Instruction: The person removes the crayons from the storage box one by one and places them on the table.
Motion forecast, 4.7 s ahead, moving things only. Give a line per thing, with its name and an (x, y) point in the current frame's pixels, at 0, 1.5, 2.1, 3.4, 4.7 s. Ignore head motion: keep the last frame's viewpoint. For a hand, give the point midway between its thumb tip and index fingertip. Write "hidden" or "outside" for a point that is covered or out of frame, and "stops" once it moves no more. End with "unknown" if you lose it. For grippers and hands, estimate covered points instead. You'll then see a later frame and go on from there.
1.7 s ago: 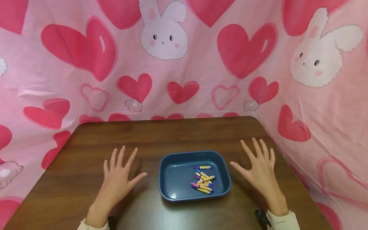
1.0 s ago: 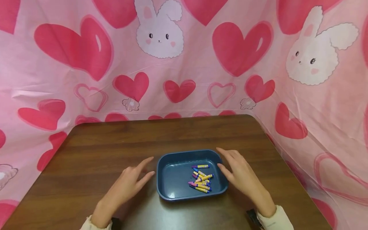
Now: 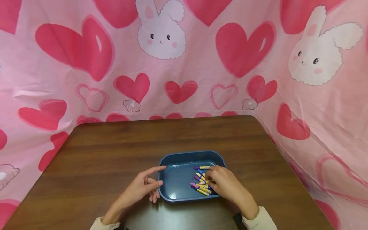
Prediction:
pale pink crayon: (204, 180) (216, 162) (223, 167) (225, 174) (226, 172)
left hand: (163, 177) (157, 176) (153, 176) stops
right hand: (207, 184) (216, 167) (223, 167) (225, 174) (227, 166)

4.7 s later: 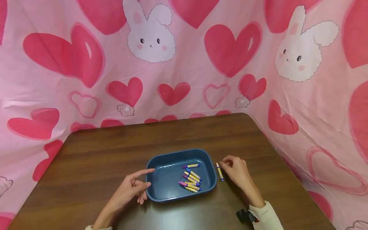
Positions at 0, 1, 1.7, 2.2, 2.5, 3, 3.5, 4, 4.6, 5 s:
dark purple crayon: (191, 166) (188, 167) (188, 164) (188, 161) (195, 160) (214, 157) (219, 162) (223, 170) stops
right hand: (222, 164) (189, 166) (188, 168) (189, 165) (196, 164) (214, 159) (221, 166) (225, 172) stops

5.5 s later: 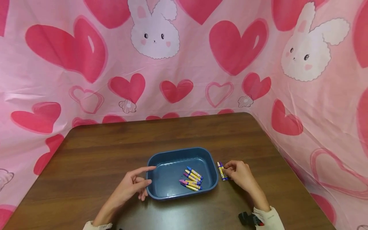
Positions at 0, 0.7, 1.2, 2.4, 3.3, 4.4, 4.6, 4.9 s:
blue crayon: (195, 172) (195, 172) (195, 172) (192, 172) (192, 173) (194, 166) (199, 161) (207, 157)
right hand: (225, 171) (223, 164) (210, 161) (196, 175) (197, 178) (194, 170) (200, 166) (210, 162)

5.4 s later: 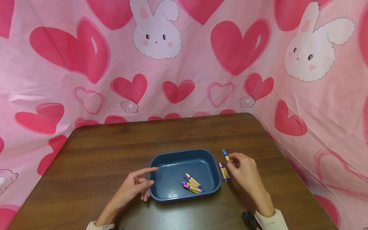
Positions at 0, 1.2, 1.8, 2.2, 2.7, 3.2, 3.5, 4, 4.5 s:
blue crayon: (227, 158) (228, 171) stops
light purple crayon: (191, 188) (191, 188) (191, 188) (191, 188) (191, 188) (190, 187) (190, 172) (188, 173) (191, 170)
right hand: (230, 163) (231, 174) (231, 173) (229, 170) (210, 170) (194, 187) (193, 178) (189, 176) (190, 172)

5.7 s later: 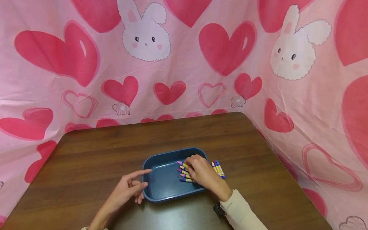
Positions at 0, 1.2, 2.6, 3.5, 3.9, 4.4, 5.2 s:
light purple crayon: (185, 165) (206, 157) (222, 169) stops
cream-tipped crayon: (185, 169) (185, 169) (185, 169) (185, 169) (185, 169) (185, 169) (175, 172)
right hand: (184, 168) (209, 160) (224, 171) (221, 166) (214, 162) (195, 160) (187, 173)

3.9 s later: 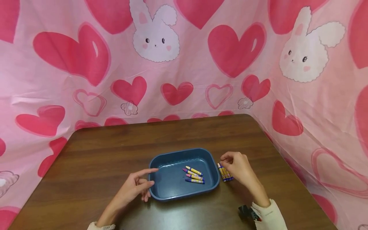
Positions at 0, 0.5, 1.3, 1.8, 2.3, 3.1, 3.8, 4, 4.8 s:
cream-tipped crayon: (194, 171) (194, 171) (190, 170) (190, 170) (190, 170) (190, 166) (197, 165) (205, 164) (230, 165)
right hand: (221, 163) (202, 161) (193, 173) (195, 174) (195, 174) (192, 171) (201, 170) (207, 169) (232, 167)

